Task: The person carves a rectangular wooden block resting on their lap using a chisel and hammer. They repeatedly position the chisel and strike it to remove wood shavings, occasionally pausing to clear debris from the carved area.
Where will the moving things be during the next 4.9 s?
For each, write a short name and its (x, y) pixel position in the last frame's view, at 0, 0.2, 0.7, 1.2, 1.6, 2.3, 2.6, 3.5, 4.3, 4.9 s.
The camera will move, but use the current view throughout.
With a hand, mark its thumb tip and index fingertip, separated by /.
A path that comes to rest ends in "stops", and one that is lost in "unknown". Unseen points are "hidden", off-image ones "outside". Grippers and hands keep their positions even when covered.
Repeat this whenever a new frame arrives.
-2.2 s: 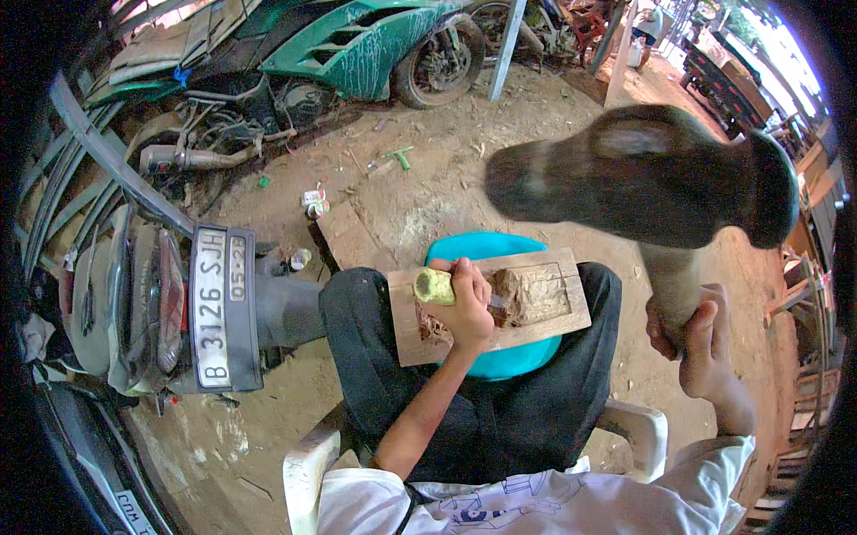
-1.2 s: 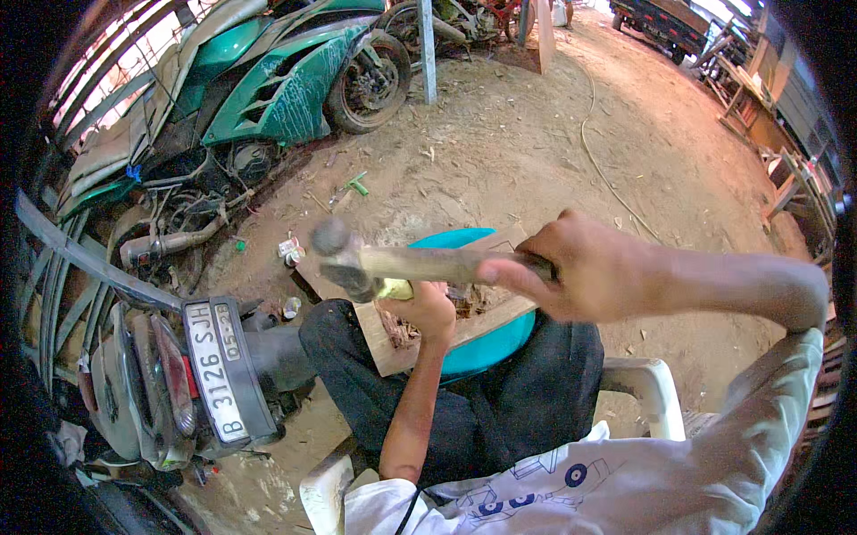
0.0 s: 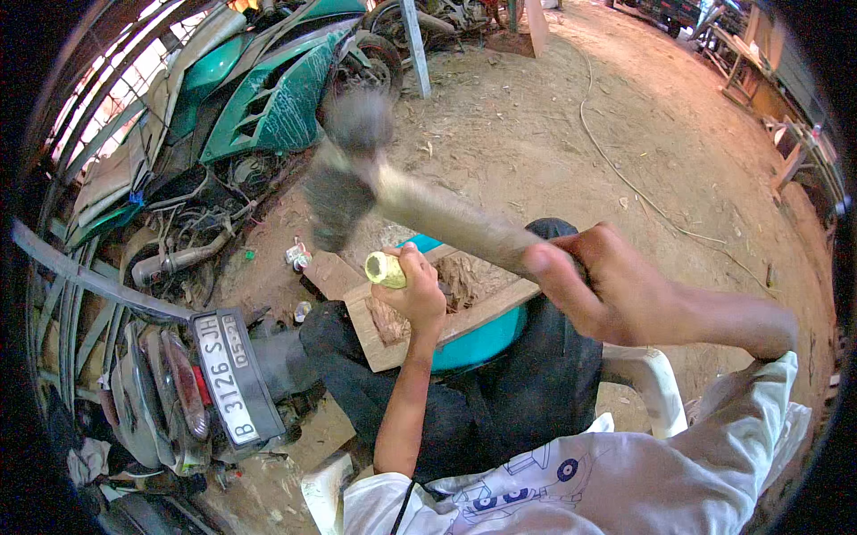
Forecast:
ball-peen hammer with wooden handle: (415, 207) (442, 224) (418, 177) (444, 46) (412, 298) (553, 276) (532, 304) (534, 297) stops
chisel with yellow handle: (390, 272) (367, 274) (386, 263) (390, 260) (374, 265) (352, 319) (354, 323) (375, 287) (364, 262) (384, 273)
left hand: (401, 244)/(392, 250) (386, 248)/(383, 257) (401, 239)/(406, 258) (403, 240)/(406, 256) (394, 248)/(389, 249) (337, 299)/(351, 312) (342, 304)/(356, 315) (391, 291)/(367, 267) (379, 232)/(372, 251) (388, 246)/(387, 271)
right hand: (519, 260)/(552, 296) (531, 238)/(582, 266) (561, 205)/(587, 254) (554, 159)/(594, 234) (508, 303)/(552, 325) (570, 334)/(591, 344) (569, 338)/(586, 335) (573, 326)/(588, 332) (562, 320)/(582, 335) (563, 318)/(586, 337)

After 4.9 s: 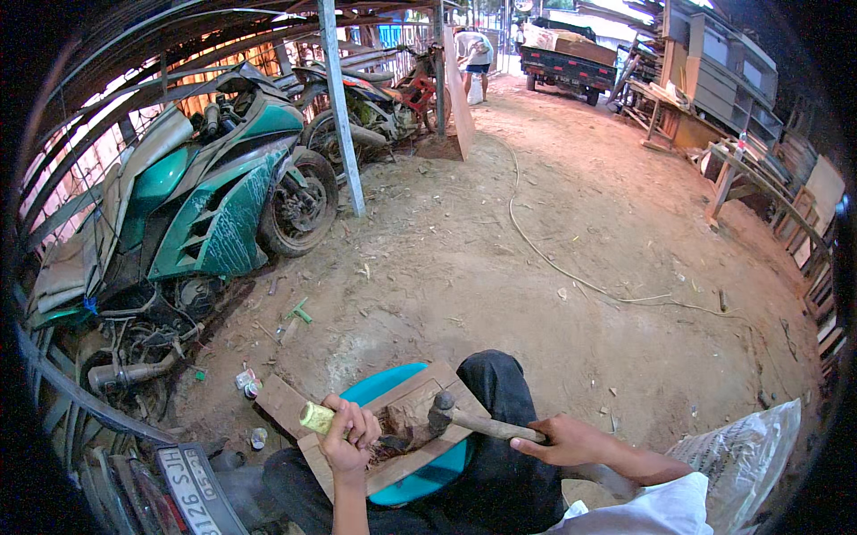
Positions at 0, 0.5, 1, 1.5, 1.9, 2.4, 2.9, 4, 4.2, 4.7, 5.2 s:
ball-peen hammer with wooden handle: (479, 424) (480, 424) (483, 424) (484, 422) (483, 416) (484, 410) (421, 296) (417, 304) (412, 316) (425, 323) (424, 323)
chisel with yellow handle: (340, 427) (343, 426) (339, 419) (341, 405) (340, 407) (345, 404) (357, 404) (342, 424) (353, 423) (330, 423) (362, 396)
left hand: (340, 403)/(342, 424) (341, 402)/(346, 421) (331, 401)/(346, 420) (334, 382)/(349, 403) (341, 383)/(350, 405) (343, 384)/(355, 406) (376, 407)/(371, 404) (322, 403)/(325, 413) (340, 403)/(342, 410) (328, 411)/(326, 414) (370, 396)/(368, 396)
right hand: (515, 443)/(542, 450) (514, 443)/(540, 448) (517, 441)/(530, 442) (513, 453)/(521, 451) (489, 435)/(517, 444) (494, 406)/(523, 438) (446, 285)/(479, 359) (437, 284)/(481, 362) (433, 300)/(486, 375) (447, 309)/(494, 377) (444, 304)/(490, 377)

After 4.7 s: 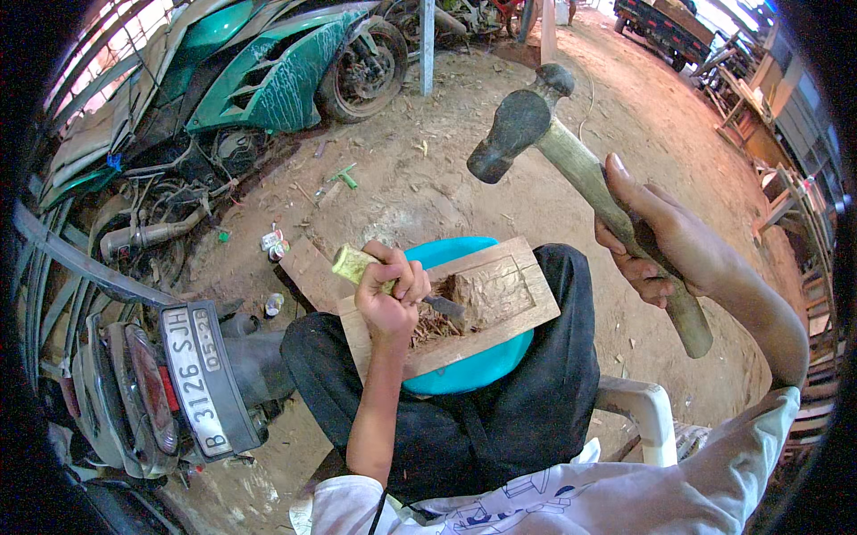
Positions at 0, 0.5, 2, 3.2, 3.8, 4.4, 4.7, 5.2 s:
ball-peen hammer with wooden handle: (578, 166) (580, 165) (569, 159) (605, 139) (578, 188) (698, 147) (573, 242) (608, 215)
chisel with yellow handle: (391, 281) (441, 253) (465, 250) (461, 258) (474, 260) (471, 271) stops
left hand: (394, 265)/(389, 270) (453, 254)/(447, 255) (482, 255)/(474, 250) (482, 264)/(472, 260) (495, 267)/(490, 260) (492, 287)/(486, 278) (498, 289)/(492, 283) (499, 284)/(495, 282)
right hand: (613, 156)/(633, 250) (611, 150)/(631, 248) (585, 124)/(610, 217) (635, 145)/(637, 239) (619, 190)/(636, 263) (735, 202)/(689, 281) (616, 254)/(619, 305) (640, 248)/(617, 299)

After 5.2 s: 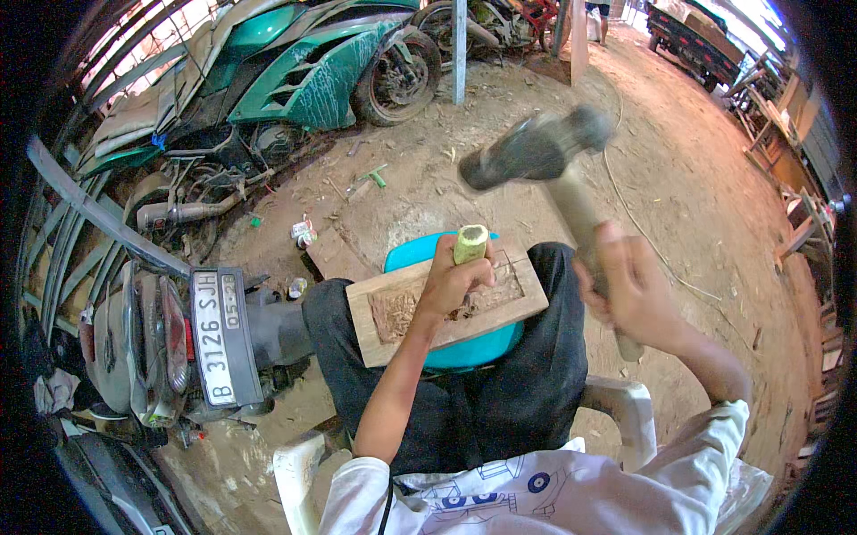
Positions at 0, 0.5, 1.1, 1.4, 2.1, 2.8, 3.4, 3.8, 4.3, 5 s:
ball-peen hammer with wooden handle: (573, 201) (629, 170) (560, 248) (694, 218) (644, 220) (559, 249) (704, 241) (670, 267) (564, 275) (565, 277)
chisel with yellow handle: (469, 257) (467, 259) (475, 257) (477, 259) (476, 263) (473, 263) (484, 262) (484, 261) (482, 262) (400, 296)
left hand: (489, 266)/(486, 264) (490, 269)/(487, 266) (497, 263)/(493, 263) (499, 270)/(498, 268) (498, 271)/(496, 271) (496, 278)/(494, 262) (506, 280)/(502, 267) (507, 273)/(504, 267) (502, 267)/(500, 270) (377, 265)/(383, 283)
right hand: (596, 227)/(587, 281) (630, 219)/(609, 274) (589, 266)/(584, 300) (659, 256)/(624, 311) (652, 271)/(617, 335) (589, 282)/(588, 331) (673, 289)/(634, 305) (587, 311)/(577, 338) (586, 308)/(572, 336) (585, 289)/(566, 336)

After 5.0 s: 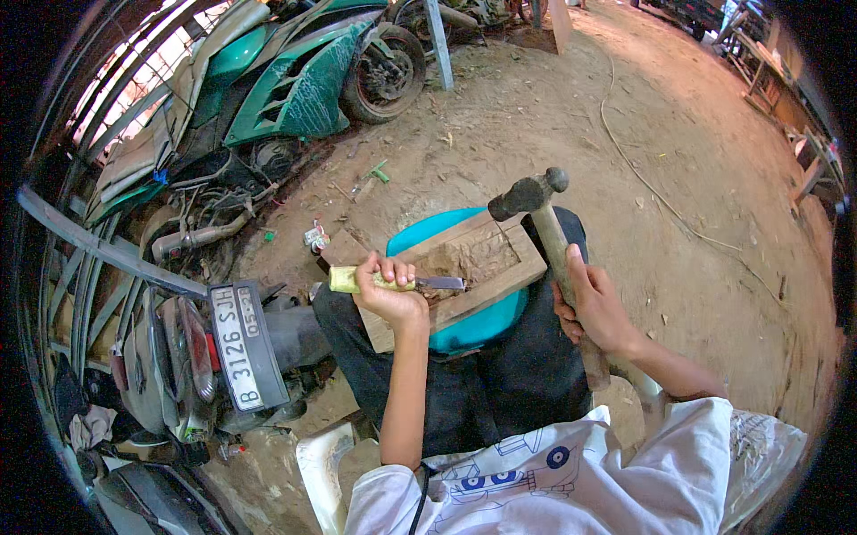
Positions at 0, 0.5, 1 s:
left hand: (367, 255)/(376, 271) (389, 253)/(403, 276) (374, 252)/(384, 263)

